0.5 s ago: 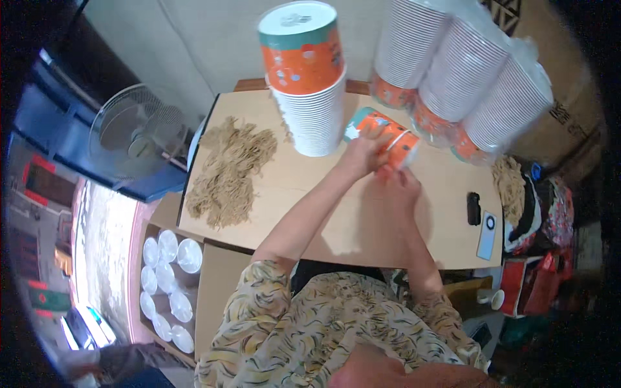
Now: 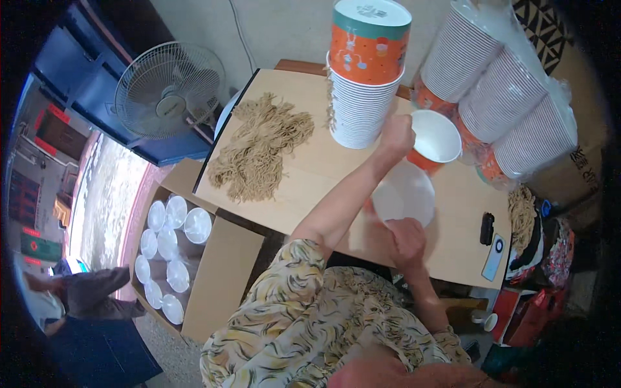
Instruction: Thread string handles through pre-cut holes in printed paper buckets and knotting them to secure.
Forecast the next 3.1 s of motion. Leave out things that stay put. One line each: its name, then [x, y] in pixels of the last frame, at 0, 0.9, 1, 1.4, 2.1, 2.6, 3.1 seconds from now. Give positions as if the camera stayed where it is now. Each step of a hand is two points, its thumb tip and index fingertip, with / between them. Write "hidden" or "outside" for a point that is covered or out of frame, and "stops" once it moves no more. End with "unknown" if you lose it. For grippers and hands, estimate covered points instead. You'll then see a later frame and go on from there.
orange printed paper bucket: [432, 142] [434, 163] stops
orange printed paper bucket: [402, 197] [378, 182] [373, 179] [365, 180] stops
tan string handle: hidden hidden hidden [254, 181] [337, 237] [354, 267] [333, 257]
left hand: [408, 126]/[408, 124] [263, 144]/[261, 144] [264, 143]/[261, 143] [262, 179]/[261, 178] [342, 256]/[339, 256] [353, 284]/[353, 283] [338, 235]/[340, 227]
right hand: [394, 226]/[394, 221] [414, 194]/[411, 191] [410, 193]/[407, 187] [425, 193]/[420, 189] [341, 233]/[335, 239] [355, 231]/[346, 236] [351, 244]/[347, 247]

